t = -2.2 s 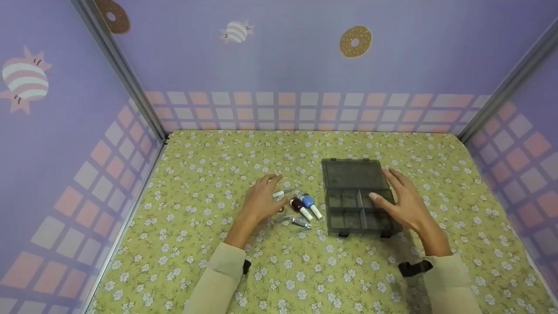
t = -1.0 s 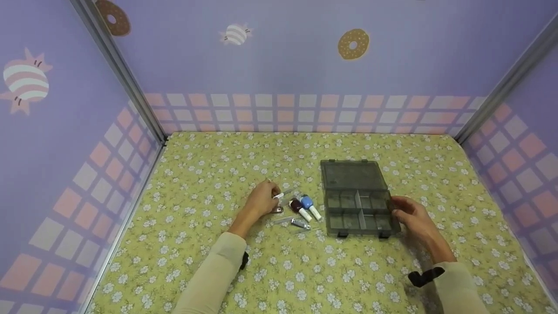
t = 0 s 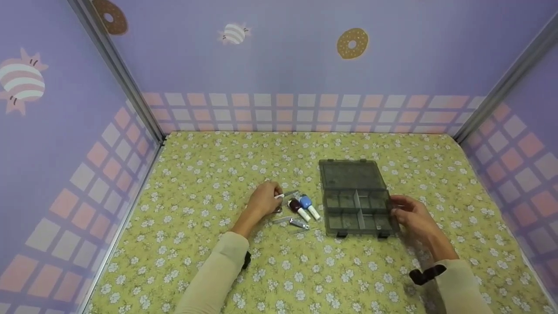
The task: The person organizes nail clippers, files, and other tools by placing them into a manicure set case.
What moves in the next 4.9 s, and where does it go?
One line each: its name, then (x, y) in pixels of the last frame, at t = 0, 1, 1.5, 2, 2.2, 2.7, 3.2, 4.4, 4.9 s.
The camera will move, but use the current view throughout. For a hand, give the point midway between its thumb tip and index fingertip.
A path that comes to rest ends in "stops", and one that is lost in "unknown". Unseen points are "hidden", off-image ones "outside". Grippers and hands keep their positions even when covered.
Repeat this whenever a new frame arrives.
metal nail file with white handle: (286, 194) (298, 190) (324, 192) (339, 194) (344, 196) (345, 199) (345, 201) stops
left hand: (278, 192) (291, 188) (317, 188) (330, 192) (335, 193) (338, 197) (338, 198) (315, 192) (308, 195)

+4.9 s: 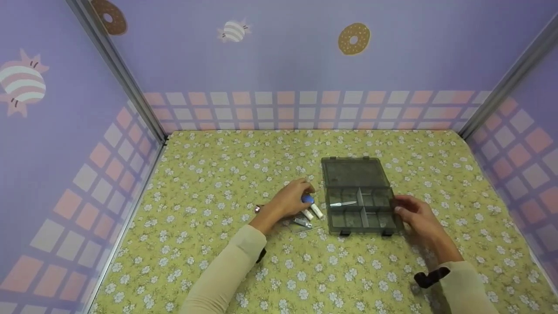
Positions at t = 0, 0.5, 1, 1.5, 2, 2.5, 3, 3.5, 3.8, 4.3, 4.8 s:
blue nail polish bottle: (311, 204) (312, 204) (313, 203) (318, 201) (331, 206) (344, 212) (351, 216) (348, 223) stops
left hand: (311, 194) (310, 197) (310, 197) (314, 195) (326, 202) (338, 209) (345, 214) (345, 216) (343, 215) (322, 203) (305, 199)

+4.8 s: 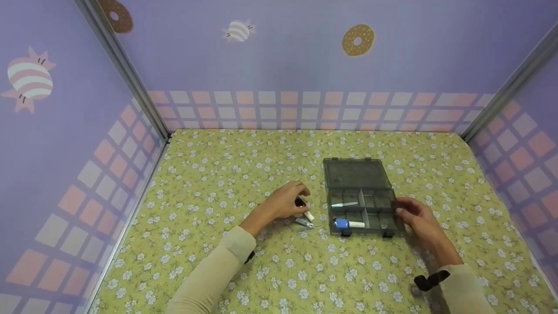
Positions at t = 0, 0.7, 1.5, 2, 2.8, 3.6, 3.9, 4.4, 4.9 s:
dark red nail polish bottle: (304, 209) (304, 208) (305, 205) (321, 205) (347, 211) (347, 215) stops
left hand: (307, 198) (302, 201) (304, 198) (317, 201) (343, 207) (343, 207) (334, 204) (310, 194) (294, 192)

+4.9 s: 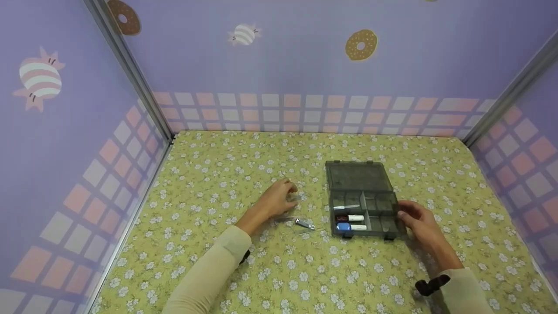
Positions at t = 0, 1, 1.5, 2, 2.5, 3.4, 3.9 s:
clear glass nail file: (295, 198) (295, 199) (299, 200) (304, 198) (317, 194) (351, 195) (362, 195)
left hand: (296, 194) (288, 196) (290, 196) (296, 196) (307, 193) (339, 194) (350, 195)

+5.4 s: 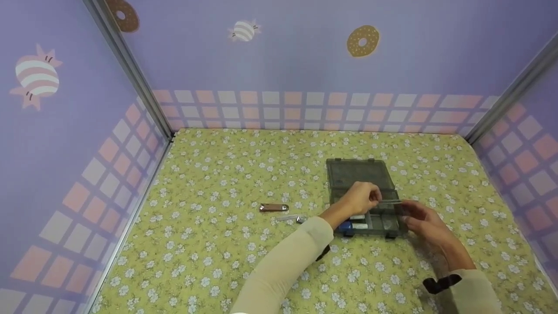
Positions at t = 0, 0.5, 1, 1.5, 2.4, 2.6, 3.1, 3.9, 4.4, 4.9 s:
clear glass nail file: (287, 218) (287, 218) (287, 218) (287, 218) (287, 218) (287, 218) (292, 216) (293, 218) (302, 209) (319, 195)
left hand: (375, 199) (363, 197) (335, 190) (308, 193) (289, 209) (290, 210) (291, 212) (289, 213) (294, 204) (311, 191)

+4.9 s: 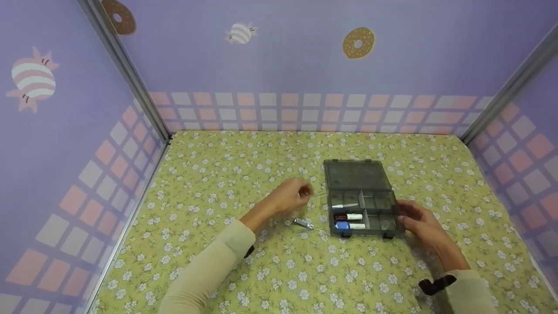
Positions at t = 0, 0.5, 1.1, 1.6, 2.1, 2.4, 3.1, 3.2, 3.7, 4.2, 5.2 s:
clear glass nail file: (316, 195) (337, 190) (359, 191) (374, 194) (383, 194) (385, 199) (378, 203) stops
left hand: (308, 192) (329, 187) (350, 188) (363, 191) (373, 193) (376, 195) (374, 194) (373, 193) (355, 188) (336, 196) (313, 226)

